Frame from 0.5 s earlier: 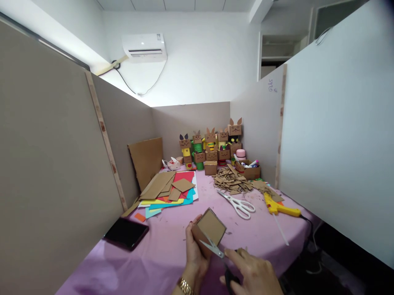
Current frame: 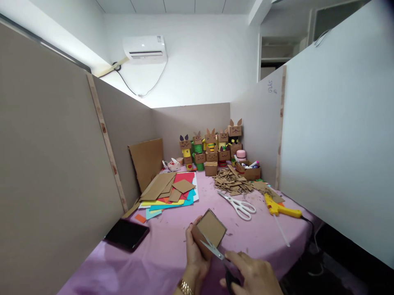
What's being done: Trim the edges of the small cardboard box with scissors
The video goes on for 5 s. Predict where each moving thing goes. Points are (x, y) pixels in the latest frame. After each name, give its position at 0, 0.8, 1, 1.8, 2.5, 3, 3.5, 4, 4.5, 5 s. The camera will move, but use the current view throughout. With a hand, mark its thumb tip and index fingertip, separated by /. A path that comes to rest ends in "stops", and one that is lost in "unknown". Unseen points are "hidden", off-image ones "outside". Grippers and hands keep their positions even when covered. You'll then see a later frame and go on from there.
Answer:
small cardboard box: (209, 233) (209, 233) (208, 232) (208, 233) (211, 234) (211, 234) (213, 234) (215, 235) stops
black-handled scissors: (223, 259) (222, 257) (222, 257) (222, 257) (221, 254) (220, 252) (219, 249) stops
left hand: (195, 223)/(201, 218) (195, 223)/(201, 218) (195, 223)/(201, 218) (195, 223)/(200, 217) (197, 223)/(202, 219) (196, 223)/(202, 218) (198, 223)/(203, 220) (200, 224)/(207, 220) stops
right hand: (231, 281)/(224, 261) (226, 281)/(223, 262) (227, 280)/(223, 261) (228, 276)/(224, 263) (226, 274)/(224, 259) (226, 271)/(222, 254) (222, 268)/(219, 248) (221, 265)/(220, 246) (221, 262)/(220, 249) (219, 258)/(220, 248)

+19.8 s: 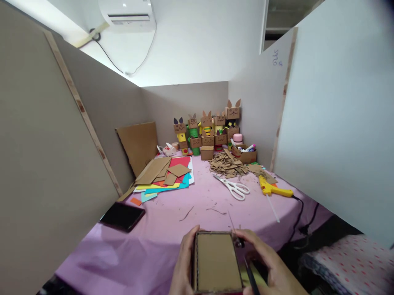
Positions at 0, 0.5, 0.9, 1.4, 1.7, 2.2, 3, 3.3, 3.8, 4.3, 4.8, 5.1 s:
small cardboard box: (217, 264) (211, 257) (217, 263) (210, 216) (209, 216) stops
black-handled scissors: (242, 252) (249, 286) (237, 253) (227, 225) (230, 227) (228, 224) (226, 224) (225, 225) (223, 224) (221, 223) stops
left hand: outside/(195, 230) (220, 290)/(190, 225) (226, 294)/(199, 230) (214, 229)/(203, 196) (214, 230)/(201, 197) (212, 232)/(201, 198) (213, 231)/(201, 198) (212, 232)/(201, 198) (213, 231)/(201, 198) (212, 229)/(200, 198) (209, 231)/(200, 198) (209, 228)/(200, 200)
right hand: (243, 291)/(233, 235) outside/(244, 281) unknown

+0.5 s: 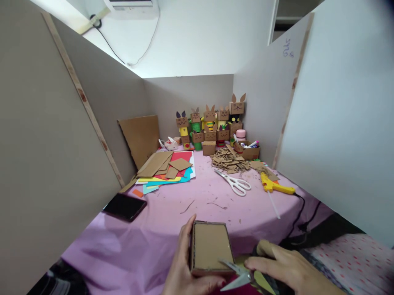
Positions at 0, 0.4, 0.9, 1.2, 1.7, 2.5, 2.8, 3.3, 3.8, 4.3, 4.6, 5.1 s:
small cardboard box: (211, 249) (217, 255) (210, 210) (209, 210) stops
black-handled scissors: (248, 278) (237, 246) (227, 219) (230, 221) (228, 218) (226, 218) (226, 219) (223, 218) stops
left hand: (219, 280)/(191, 218) (225, 284)/(199, 223) (215, 222)/(204, 190) (215, 223)/(202, 191) (212, 225)/(202, 192) (213, 224)/(202, 192) (212, 225)/(201, 192) (213, 224)/(202, 192) (212, 223)/(201, 192) stops

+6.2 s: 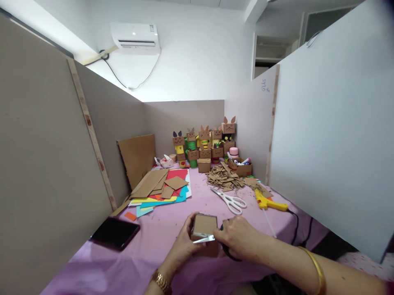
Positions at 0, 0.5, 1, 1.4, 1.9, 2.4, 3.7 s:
right hand: (221, 245)/(219, 238) (217, 256)/(220, 238) (217, 255)/(218, 237) (216, 258)/(219, 238) (221, 241)/(220, 236) (221, 254)/(221, 237) (215, 259)/(215, 236)

